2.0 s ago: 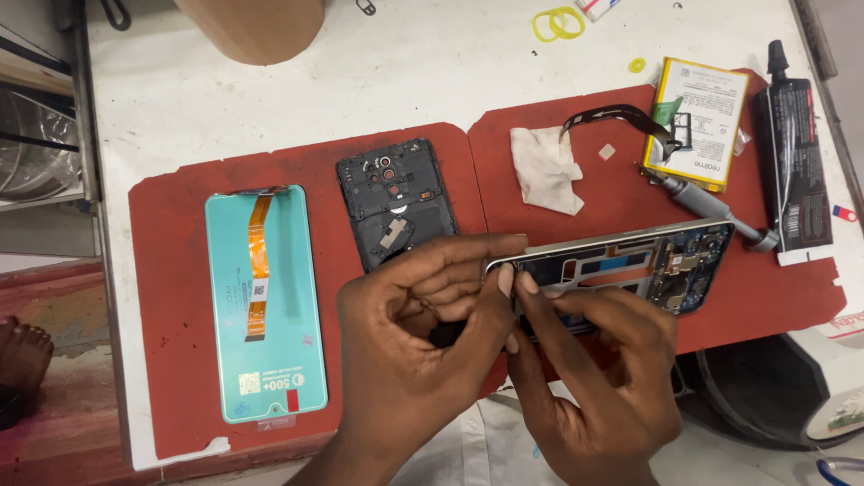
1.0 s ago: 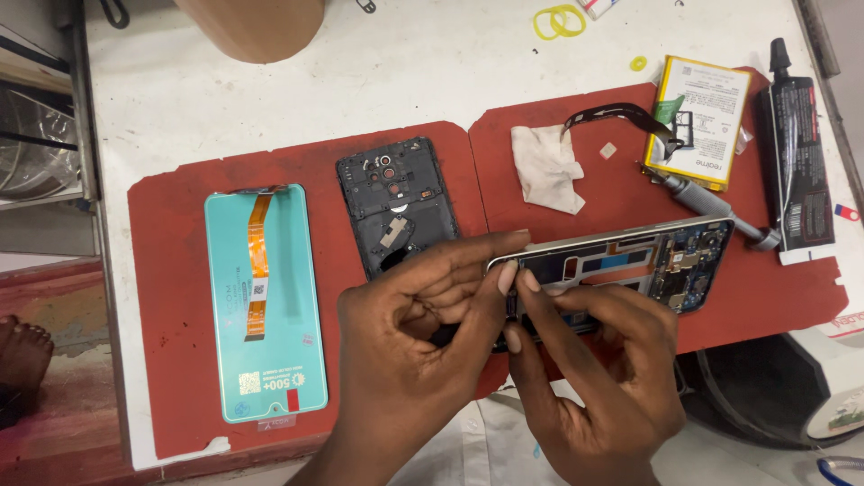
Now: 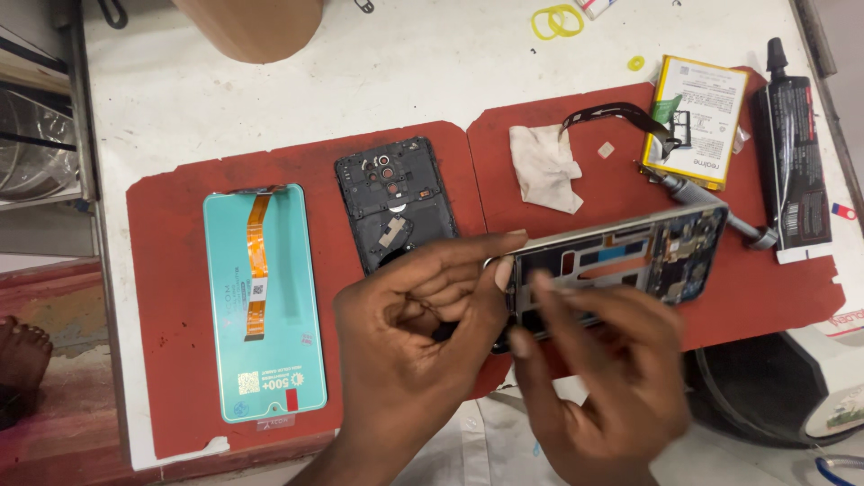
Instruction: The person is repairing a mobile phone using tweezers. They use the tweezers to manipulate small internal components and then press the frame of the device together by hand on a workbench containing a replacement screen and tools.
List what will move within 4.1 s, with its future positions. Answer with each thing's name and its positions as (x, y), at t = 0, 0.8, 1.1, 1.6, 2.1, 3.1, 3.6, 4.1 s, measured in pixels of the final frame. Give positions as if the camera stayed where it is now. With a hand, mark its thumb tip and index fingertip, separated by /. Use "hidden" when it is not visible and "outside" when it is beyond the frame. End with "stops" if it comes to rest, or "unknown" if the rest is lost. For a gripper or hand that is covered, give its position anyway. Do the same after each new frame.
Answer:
opened phone frame with circuit boards: (612, 269) (669, 209) (661, 200) (673, 184) (691, 182) (668, 258) (679, 276) (675, 278)
left hand: (502, 272)/(511, 237) (533, 297)/(528, 273) (538, 316)/(542, 268) (543, 315)/(544, 269) (547, 320)/(550, 278) (515, 257)/(530, 209) (526, 255)/(539, 214) (525, 262)/(533, 218)
right hand: (526, 331)/(567, 290) (564, 297)/(667, 179) (571, 289)/(652, 191) (574, 290)/(669, 182) (573, 293)/(686, 183) (600, 298)/(656, 239) (592, 306)/(667, 259) (593, 312)/(666, 269)

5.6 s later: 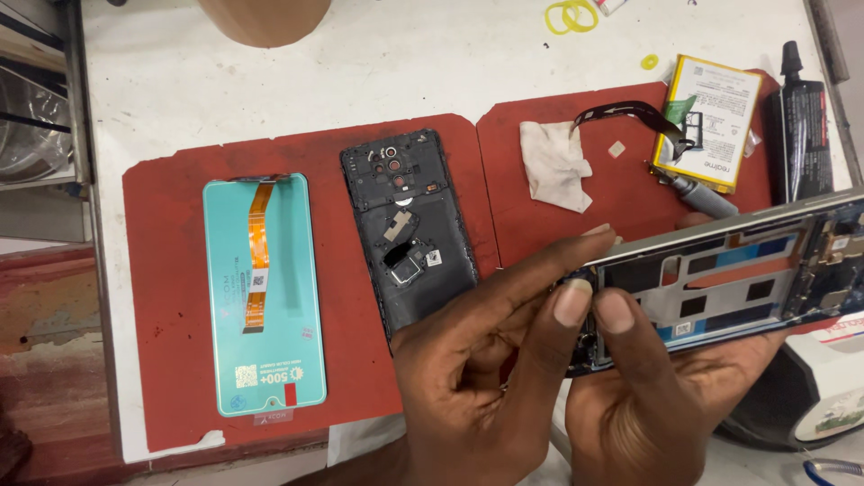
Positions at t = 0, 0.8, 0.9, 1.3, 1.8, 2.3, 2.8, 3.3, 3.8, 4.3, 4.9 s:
opened phone frame with circuit boards: (722, 283) (721, 285) (723, 282) (725, 279) (726, 289) (722, 302) (735, 308) stops
left hand: (571, 291)/(582, 237) (575, 289)/(581, 241) (580, 290)/(582, 246) (578, 295)/(587, 242) (576, 296)/(586, 255) (574, 300)/(579, 257) (572, 301)/(587, 259) (566, 299)/(584, 253) (566, 298)/(585, 254) (566, 300)/(585, 258) (565, 301)/(579, 263)
right hand: (607, 296)/(746, 234) (609, 297)/(752, 249) (609, 297)/(741, 250) (605, 303)/(744, 255) (597, 312)/(681, 255) (581, 335)/(586, 296) (596, 329)/(580, 292) (588, 329)/(586, 298) (568, 338)/(573, 307) (588, 328)/(587, 292) (582, 324)/(596, 299)

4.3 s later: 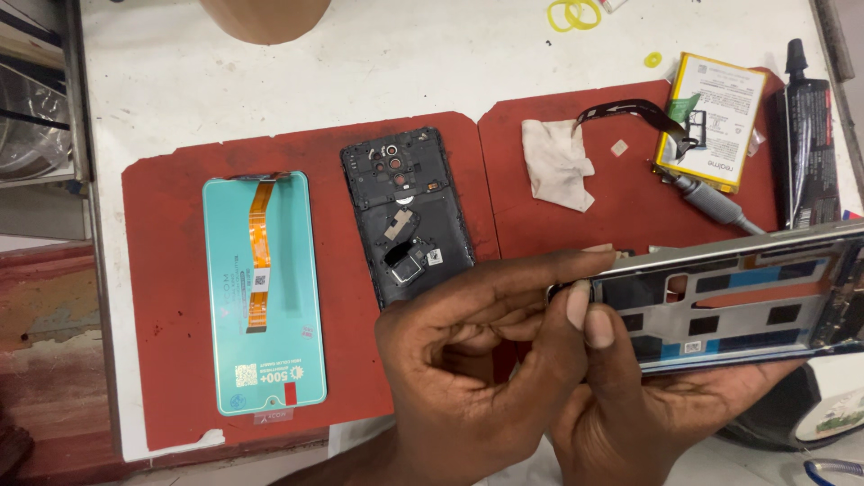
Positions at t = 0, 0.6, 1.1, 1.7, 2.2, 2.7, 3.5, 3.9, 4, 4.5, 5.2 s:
opened phone frame with circuit boards: (736, 306) (734, 306) (726, 279) (714, 267) (709, 265) (711, 264) (705, 273) (697, 259) (696, 259) (696, 261) (702, 265)
left hand: (569, 300)/(588, 258) (568, 301)/(583, 263) (564, 296)/(579, 239) (578, 296)/(572, 223) (578, 293)/(575, 221) (580, 288)/(578, 220) (572, 272)/(571, 220) (560, 262)/(568, 211) (560, 262)/(568, 214) (553, 268)/(564, 217) (562, 268)/(573, 223)
right hand: (590, 327)/(589, 291) (584, 323)/(598, 298) (626, 313)/(778, 236) (625, 313)/(774, 230) (619, 304)/(770, 231) (620, 304)/(763, 238) (606, 299)/(792, 257) (607, 293)/(745, 232) (606, 292)/(740, 232) (604, 297)/(751, 233) (608, 295)/(767, 243)

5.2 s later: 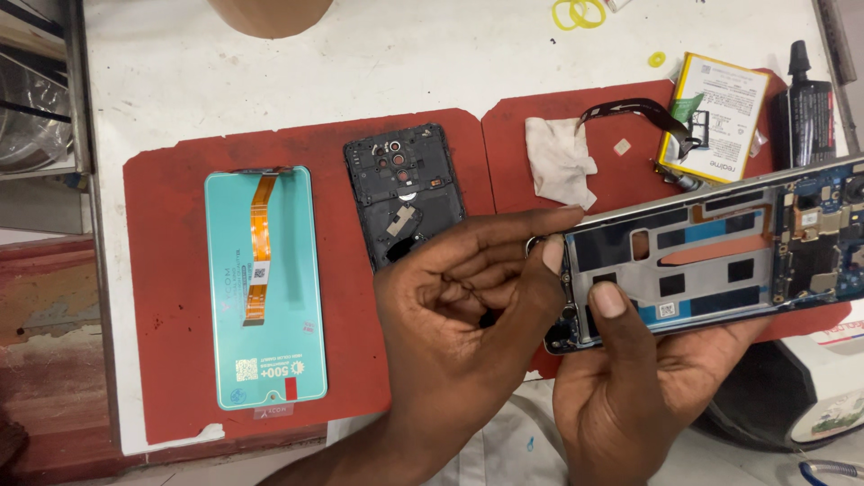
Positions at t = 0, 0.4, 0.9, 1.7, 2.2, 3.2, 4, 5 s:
opened phone frame with circuit boards: (695, 262) (694, 262) (695, 261) (680, 244) (663, 235) (684, 242) (691, 245) (694, 269)
left hand: (557, 263)/(569, 219) (550, 262)/(563, 217) (551, 261)/(563, 214) (557, 262)/(562, 202) (564, 264)/(558, 190) (566, 290)/(565, 196) (567, 316)/(565, 190) (566, 303)/(564, 192)
right hand: (603, 291)/(760, 243) (600, 293)/(758, 243) (599, 293)/(745, 239) (605, 284)/(717, 219) (615, 275)/(682, 218) (636, 290)/(733, 235) (627, 284)/(738, 235) (627, 299)/(790, 256)

